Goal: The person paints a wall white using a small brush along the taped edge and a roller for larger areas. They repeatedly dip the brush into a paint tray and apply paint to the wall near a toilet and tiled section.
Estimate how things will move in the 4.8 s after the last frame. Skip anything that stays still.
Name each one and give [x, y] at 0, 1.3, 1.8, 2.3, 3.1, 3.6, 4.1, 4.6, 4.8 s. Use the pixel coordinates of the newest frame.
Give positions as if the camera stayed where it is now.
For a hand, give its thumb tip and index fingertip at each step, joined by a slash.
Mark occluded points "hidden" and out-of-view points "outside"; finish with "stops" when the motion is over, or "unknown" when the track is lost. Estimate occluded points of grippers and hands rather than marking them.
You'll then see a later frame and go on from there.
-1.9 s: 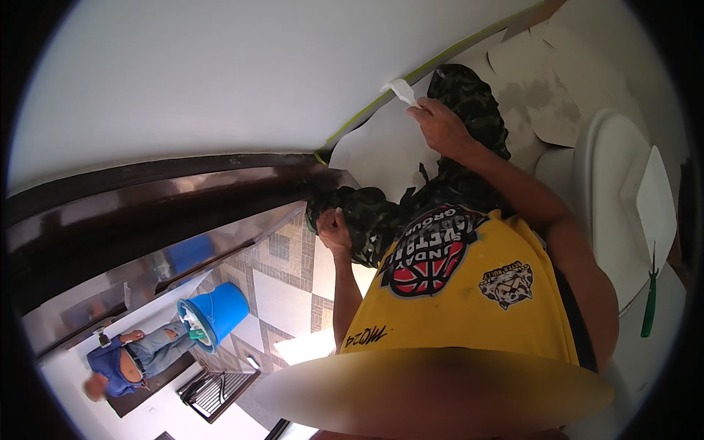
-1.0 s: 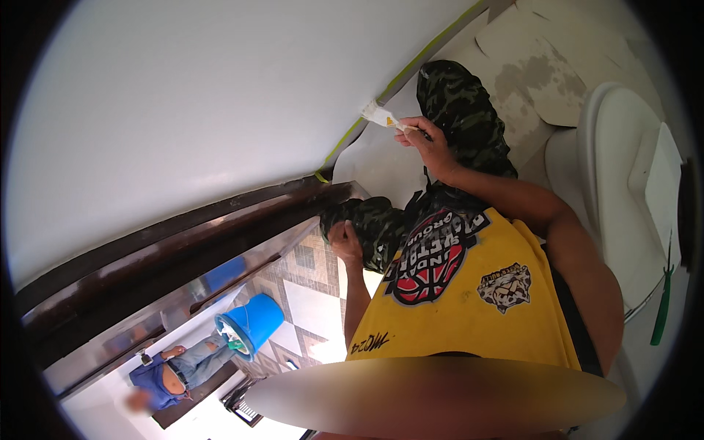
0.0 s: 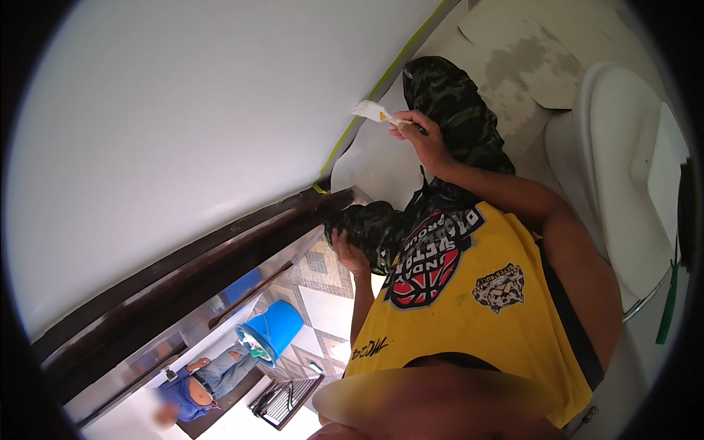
small white paintbrush: [381, 114] [444, 39] [459, 20] [443, 33] [386, 123] [343, 167] [376, 123] [337, 179] [335, 180]
left hand: [343, 241]/[344, 231] [347, 237]/[349, 229] [347, 237]/[349, 229] [348, 236]/[349, 229] [353, 233]/[354, 226] [354, 229]/[354, 222] [355, 227]/[355, 221] stops
right hand: [402, 124]/[394, 119] [454, 56]/[449, 49] [470, 38]/[464, 30] [455, 52]/[452, 43] [401, 152]/[389, 141] [371, 184]/[359, 181] [397, 152]/[381, 147] [362, 188]/[349, 187] [359, 191]/[346, 188]

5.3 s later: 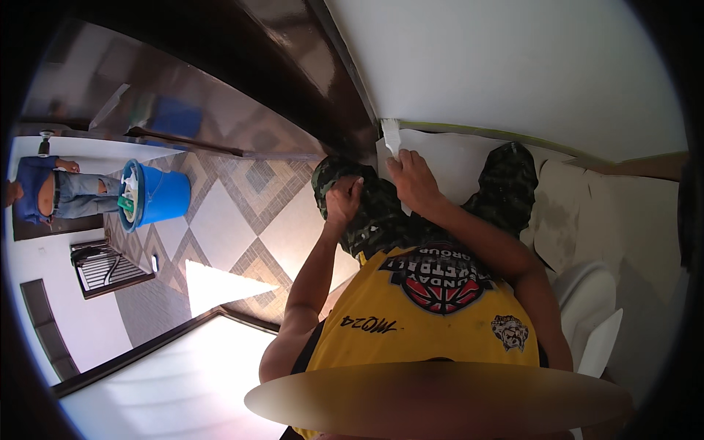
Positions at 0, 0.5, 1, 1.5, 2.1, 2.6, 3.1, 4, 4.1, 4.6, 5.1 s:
small white paintbrush: [393, 140] [437, 139] [534, 154] [592, 167] [618, 174] [641, 188] [647, 191] [624, 327] [614, 320] [609, 320] [614, 325]
left hand: [360, 180]/[358, 179] [356, 180]/[354, 181] [351, 178]/[348, 177] [348, 179]/[356, 172] [358, 187]/[367, 178] [367, 188]/[373, 182] [376, 196]/[378, 188] [448, 163]/[456, 159] [450, 171]/[457, 165] [449, 167]/[456, 161] [444, 160]/[449, 154]
right hand: [402, 171]/[395, 157] [445, 173]/[439, 161] [526, 167]/[531, 157] [585, 177]/[588, 170] [612, 185]/[615, 179] [639, 196]/[643, 190] [644, 196]/[650, 193] [638, 326]/[625, 335] [631, 320]/[618, 330] [630, 314]/[614, 327] [628, 334]/[616, 338]

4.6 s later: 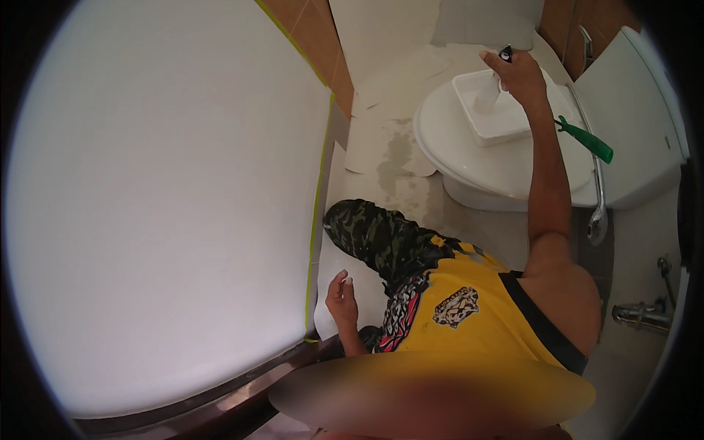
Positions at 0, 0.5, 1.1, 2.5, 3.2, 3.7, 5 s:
small white paintbrush: [493, 87] [497, 77] [454, 15] hidden hidden hidden hidden
left hand: [349, 281]/[344, 272] [344, 283]/[340, 275] [319, 285]/[314, 278] [249, 320]/[223, 354] [253, 319]/[224, 358] unknown
right hand: [482, 53]/[501, 74] [505, 50]/[513, 69] [518, 18]/[498, 24] unknown

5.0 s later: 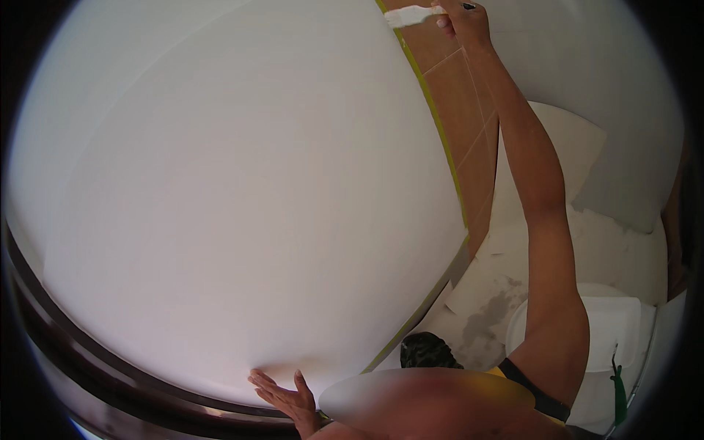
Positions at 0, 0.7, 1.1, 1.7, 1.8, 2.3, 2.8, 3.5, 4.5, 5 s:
small white paintbrush: [420, 14] [409, 45] hidden hidden hidden hidden [452, 47] hidden [426, 54] [410, 36]
right hand: [436, 2]/[433, 12] outside/[408, 6] outside outside outside outside [460, 24]/[458, 35] outside [445, 46]/[442, 57] [432, 20]/[432, 32]

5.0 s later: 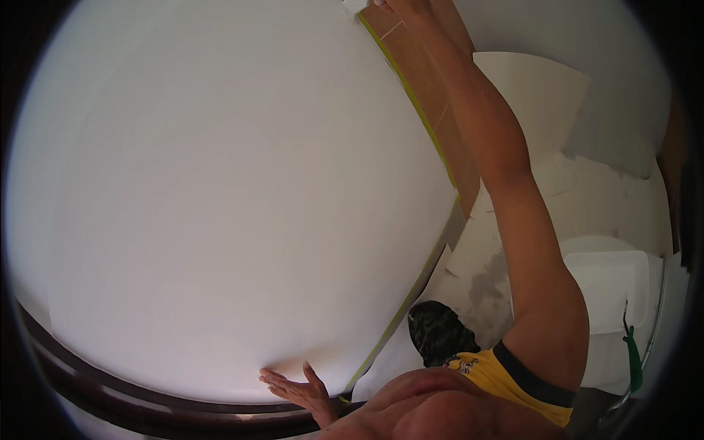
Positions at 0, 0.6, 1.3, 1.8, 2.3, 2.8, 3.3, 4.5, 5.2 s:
small white paintbrush: [356, 4] [407, 66] [435, 84] [411, 67] [428, 109] [525, 224] [579, 266] [532, 171] [425, 68]
right hand: outside [428, 56]/[421, 61] [443, 67]/[438, 74] [416, 55]/[422, 65] [435, 89]/[434, 93] [544, 219]/[540, 239] [584, 246]/[593, 248] [577, 192]/[557, 183] [446, 74]/[439, 75]

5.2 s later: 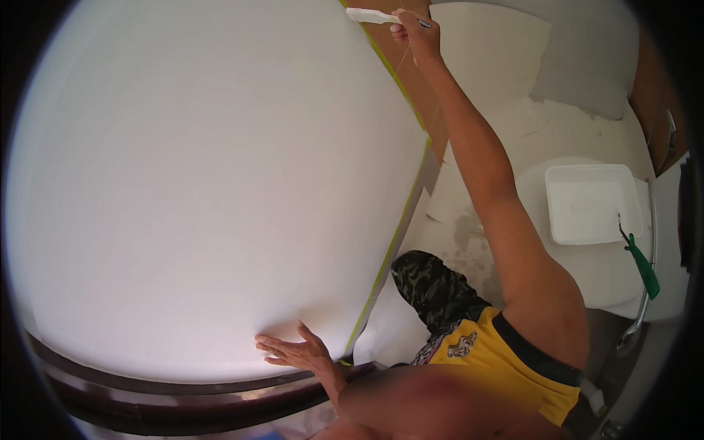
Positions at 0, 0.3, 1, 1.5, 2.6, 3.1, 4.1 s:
small white paintbrush: [381, 18] [387, 24] [406, 66] [418, 88] [404, 59] [429, 105] [433, 116]
right hand: [402, 21]/[395, 23] [403, 20]/[397, 25] [415, 46]/[411, 52] [422, 68]/[420, 74] [415, 52]/[413, 57] [443, 97]/[438, 99] [450, 114]/[445, 115]

